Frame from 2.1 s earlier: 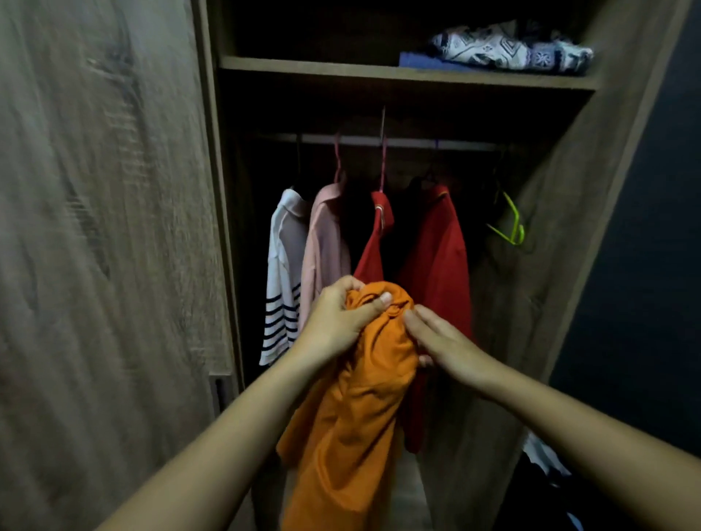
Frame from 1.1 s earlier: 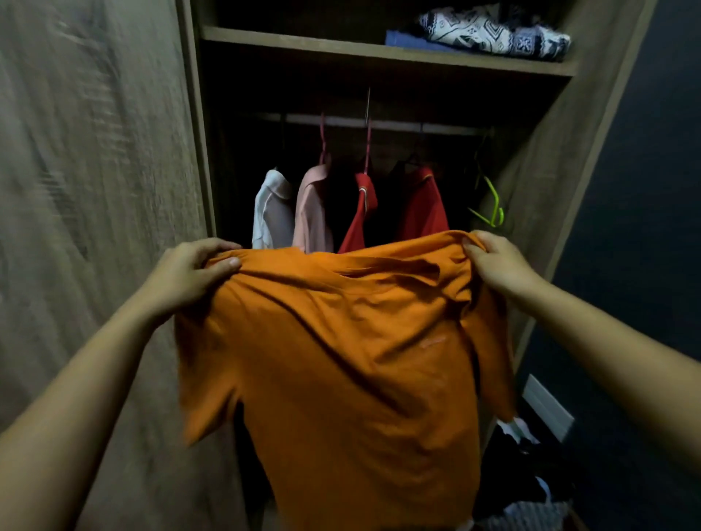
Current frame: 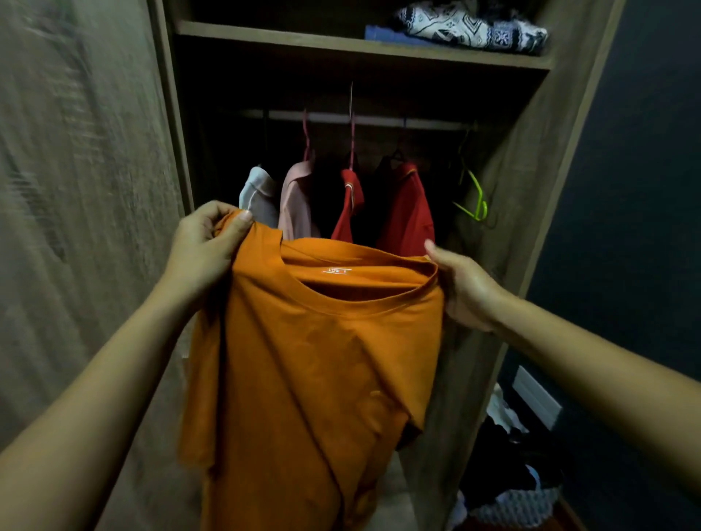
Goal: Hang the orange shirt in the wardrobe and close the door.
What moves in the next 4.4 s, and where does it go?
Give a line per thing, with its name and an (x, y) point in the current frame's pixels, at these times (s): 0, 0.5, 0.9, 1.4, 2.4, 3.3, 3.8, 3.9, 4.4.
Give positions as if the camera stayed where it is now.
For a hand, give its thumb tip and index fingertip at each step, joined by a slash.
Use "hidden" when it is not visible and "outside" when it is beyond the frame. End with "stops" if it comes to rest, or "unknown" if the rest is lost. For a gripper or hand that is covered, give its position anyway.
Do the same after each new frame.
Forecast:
orange t-shirt: (312, 378) (368, 358) (453, 347) (499, 317) (486, 321) (445, 369) (422, 379) (422, 375) (397, 387)
lime green plastic hanger: (475, 195) (475, 195) (475, 195) (477, 192) (450, 164) (387, 252) (372, 244) (366, 236) (390, 277)
left hand: (247, 210)/(249, 214) (280, 220)/(285, 221) (403, 230)/(403, 232) (479, 168)/(470, 176) (433, 198)/(424, 172) (308, 263)/(324, 266) (358, 317)/(354, 296) (365, 348)/(356, 341) (291, 324)/(285, 335)
right hand: (403, 265)/(398, 281) (487, 251)/(473, 260) (499, 229)/(476, 216) (506, 236)/(497, 230) (498, 237)/(482, 212) (444, 257)/(405, 210) (386, 212)/(385, 198) (382, 204)/(380, 191) (401, 249)/(401, 246)

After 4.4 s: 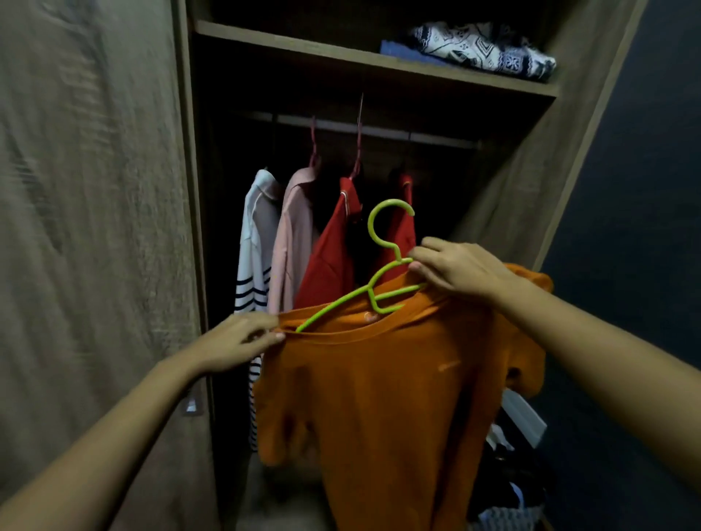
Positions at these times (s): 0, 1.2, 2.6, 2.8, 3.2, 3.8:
orange t-shirt: (396, 400) (326, 389) (315, 381) (312, 383) (355, 389) (433, 349)
lime green plastic hanger: (394, 289) (332, 261) (317, 247) (314, 248) (400, 247) (471, 223)
left hand: (292, 330)/(284, 341) (237, 250)/(245, 245) (223, 246)/(233, 241) (226, 249)/(233, 241) (342, 252)/(329, 252) (442, 229)/(435, 254)
right hand: (408, 262)/(406, 259) (422, 273)/(410, 274) (443, 277)/(436, 295) (441, 270)/(430, 272) (396, 259)/(389, 252) (460, 227)/(461, 229)

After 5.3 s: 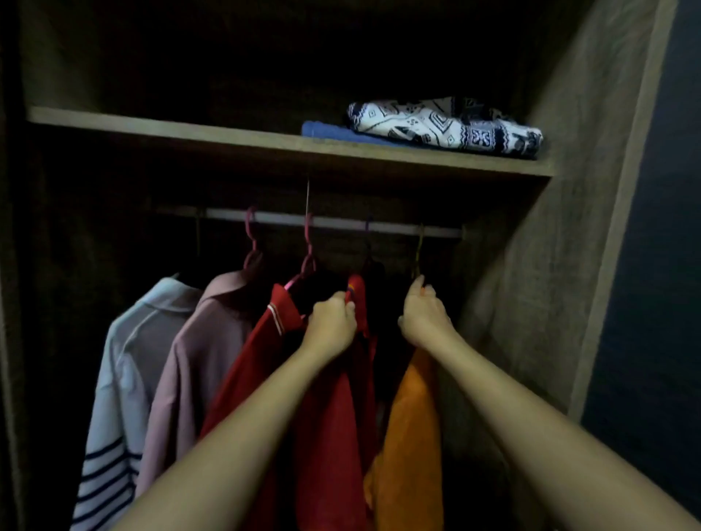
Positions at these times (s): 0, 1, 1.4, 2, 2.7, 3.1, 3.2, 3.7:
orange t-shirt: (410, 454) (422, 469) (422, 469) (422, 469) (422, 469) hidden hidden hidden
plain red shirt: (340, 416) outside outside outside hidden hidden hidden hidden
left hand: (350, 301)/(347, 302) (55, 528)/(71, 462) outside (21, 517)/(58, 460) (333, 524)/(366, 470) (443, 526)/(468, 470) (455, 522)/(482, 470) outside/(517, 479)
right hand: (398, 317)/(424, 278) outside outside outside outside outside outside outside

